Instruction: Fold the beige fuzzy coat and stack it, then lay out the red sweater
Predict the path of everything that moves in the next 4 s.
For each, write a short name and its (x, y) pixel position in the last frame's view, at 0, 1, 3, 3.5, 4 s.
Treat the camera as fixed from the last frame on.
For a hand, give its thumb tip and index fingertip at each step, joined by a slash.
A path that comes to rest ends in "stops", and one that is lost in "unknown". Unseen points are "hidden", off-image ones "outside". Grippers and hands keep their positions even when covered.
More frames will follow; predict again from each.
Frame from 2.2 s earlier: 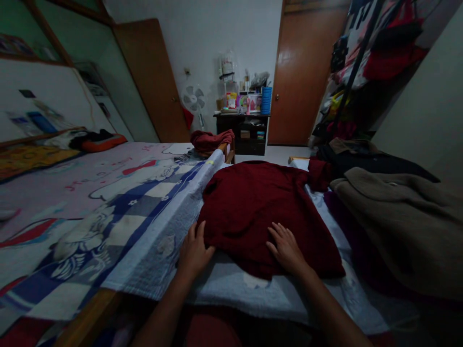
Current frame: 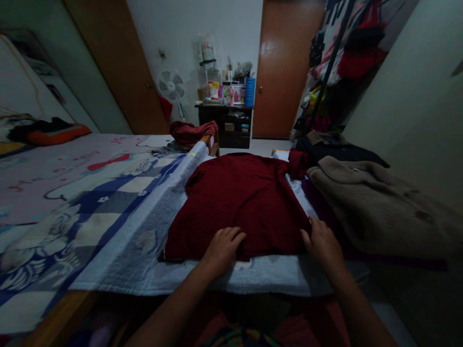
left hand: (233, 250)/(247, 238) (244, 264)/(258, 263) (199, 184)/(198, 183) (187, 154)/(189, 152) (183, 165)/(173, 157)
right hand: (304, 228)/(306, 218) (258, 224)/(254, 213) unknown

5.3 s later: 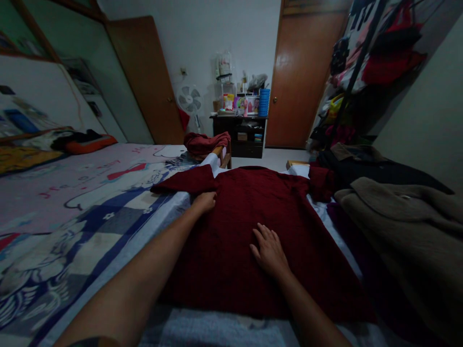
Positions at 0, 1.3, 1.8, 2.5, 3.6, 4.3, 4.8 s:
red sweater: (259, 231) (259, 229) (254, 229) (249, 231) (247, 232) (252, 227) (258, 231)
left hand: (213, 200)/(216, 198) (223, 218)/(219, 208) (244, 239)/(239, 222) (265, 231)/(262, 216) (266, 235)/(263, 219) (257, 272)/(263, 255) (260, 329)/(268, 306)
right hand: (253, 245)/(253, 230) (252, 245)/(253, 231) (260, 256)/(264, 238) (302, 196)/(305, 198) (307, 193)/(305, 190) (323, 231)/(317, 225) (274, 302)/(275, 295)

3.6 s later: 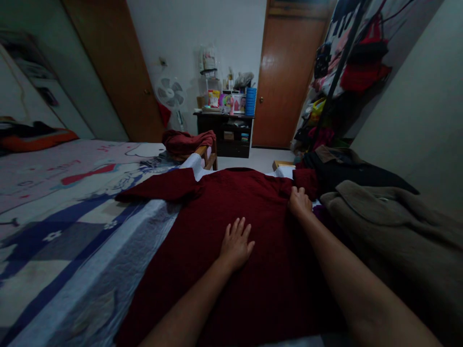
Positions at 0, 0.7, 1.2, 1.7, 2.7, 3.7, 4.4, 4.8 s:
red sweater: (233, 241) (239, 237) (245, 243) (245, 244) (242, 243) (240, 247) (239, 244) (241, 242)
left hand: (253, 243)/(251, 226) (245, 289)/(250, 268) outside/(256, 331) (242, 333)/(251, 340) outside/(254, 346) outside outside outside
right hand: (294, 197)/(292, 193) (311, 238)/(305, 231) (263, 325)/(264, 316) (269, 326)/(265, 325) (300, 314)/(287, 305) (340, 320)/(323, 300) (264, 296)/(263, 266) (267, 282)/(268, 258)

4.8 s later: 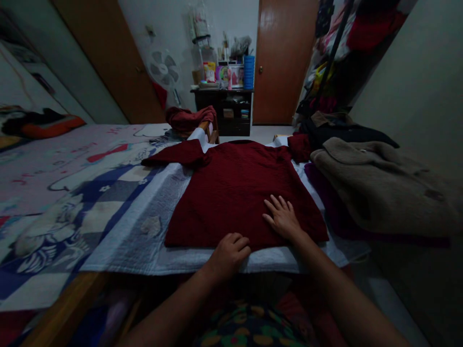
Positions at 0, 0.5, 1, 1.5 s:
left hand: (247, 254)/(249, 253) (233, 222)/(236, 214) (221, 216)/(214, 202) (251, 233)/(252, 214)
right hand: (264, 215)/(265, 201) (248, 220)/(248, 207) (250, 220)/(249, 208) (300, 212)/(293, 204)

